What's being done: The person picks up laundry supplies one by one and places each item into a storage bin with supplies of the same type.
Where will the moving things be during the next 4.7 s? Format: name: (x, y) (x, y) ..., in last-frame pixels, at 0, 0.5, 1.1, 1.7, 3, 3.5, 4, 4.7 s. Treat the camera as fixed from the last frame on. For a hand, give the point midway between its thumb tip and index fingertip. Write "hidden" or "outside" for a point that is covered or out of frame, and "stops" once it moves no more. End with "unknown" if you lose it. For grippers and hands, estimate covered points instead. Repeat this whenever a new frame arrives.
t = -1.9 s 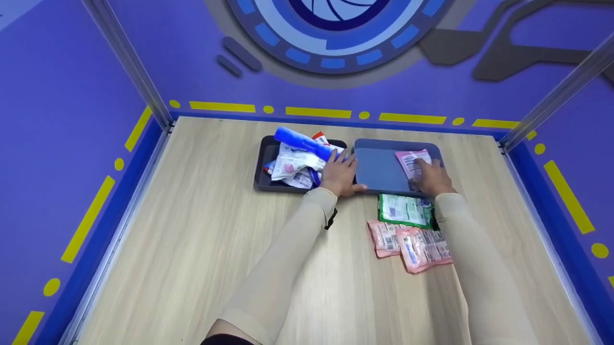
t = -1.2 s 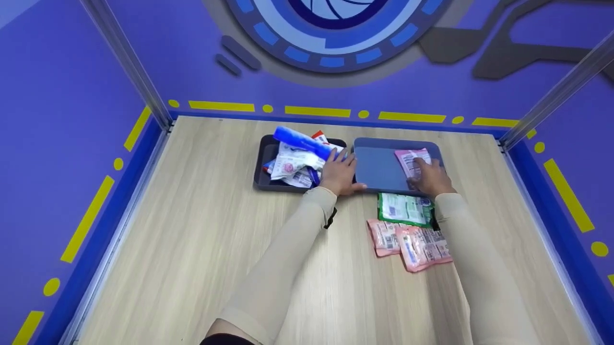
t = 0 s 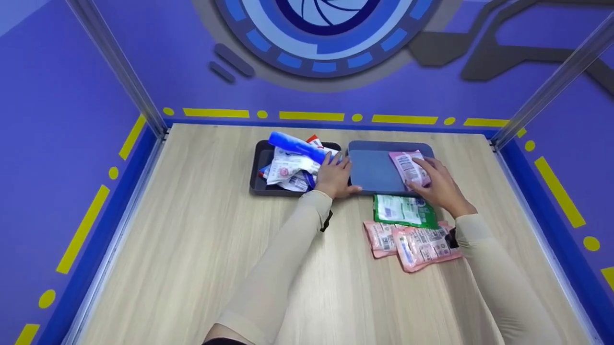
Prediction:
right hand: (413, 175) (420, 187) (422, 211) (423, 231) (422, 254) stops

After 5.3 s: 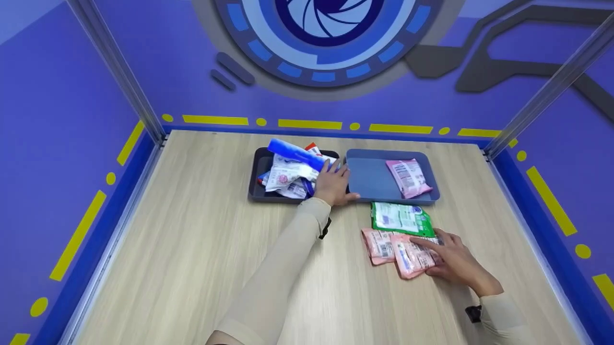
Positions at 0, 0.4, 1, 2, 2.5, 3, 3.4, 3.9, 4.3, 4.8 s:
salmon pink detergent packet: (423, 255) (423, 254) (422, 253) (422, 253) (423, 253) (424, 253) (424, 252) (426, 249) (425, 246) (425, 241)

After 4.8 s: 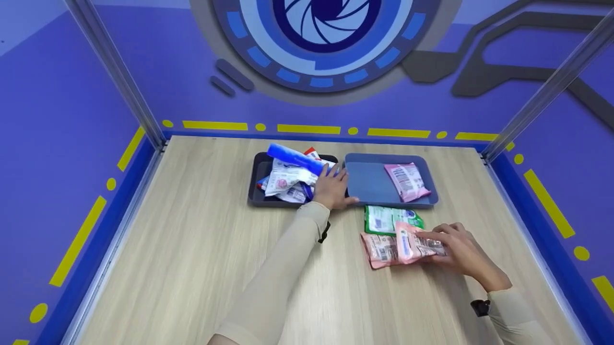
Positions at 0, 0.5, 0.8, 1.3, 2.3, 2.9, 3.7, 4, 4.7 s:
salmon pink detergent packet: (424, 244) (424, 243) (424, 240) (425, 235) (426, 230) (424, 226) (421, 217) (418, 212) (414, 205)
right hand: (423, 250) (424, 248) (423, 246) (423, 243) (425, 237) (425, 234) (423, 226) (421, 222) (417, 215)

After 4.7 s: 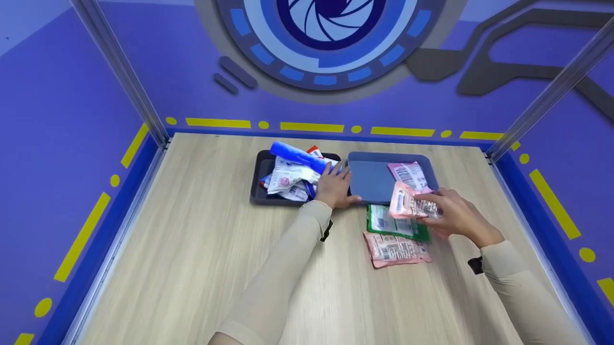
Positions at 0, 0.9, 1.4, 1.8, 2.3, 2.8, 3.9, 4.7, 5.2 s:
salmon pink detergent packet: (417, 204) (416, 197) (412, 192) (409, 187) (406, 183) (405, 178) (398, 167) (394, 165) (392, 166)
right hand: (420, 215) (419, 206) (416, 202) (413, 198) (409, 194) (408, 188) (403, 177) (399, 174) (397, 175)

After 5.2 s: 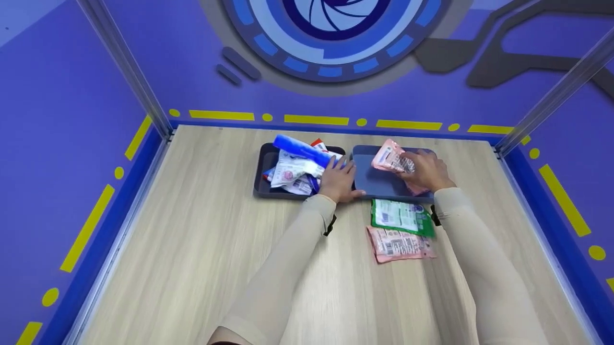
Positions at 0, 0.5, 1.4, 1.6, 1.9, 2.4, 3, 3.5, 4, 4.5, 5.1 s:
right hand: (403, 169) (403, 170) (405, 173) (404, 173) (404, 173) (403, 175) (402, 177) (401, 177) (404, 173) (399, 176) (396, 193)

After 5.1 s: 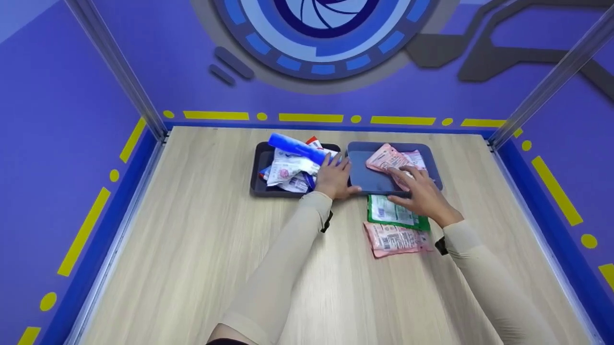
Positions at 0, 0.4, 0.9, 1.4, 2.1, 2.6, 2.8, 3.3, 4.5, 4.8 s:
right hand: (391, 188) (393, 200) (393, 215) (391, 229) (389, 240) (389, 242) (389, 242) (389, 244) (393, 252) (393, 252)

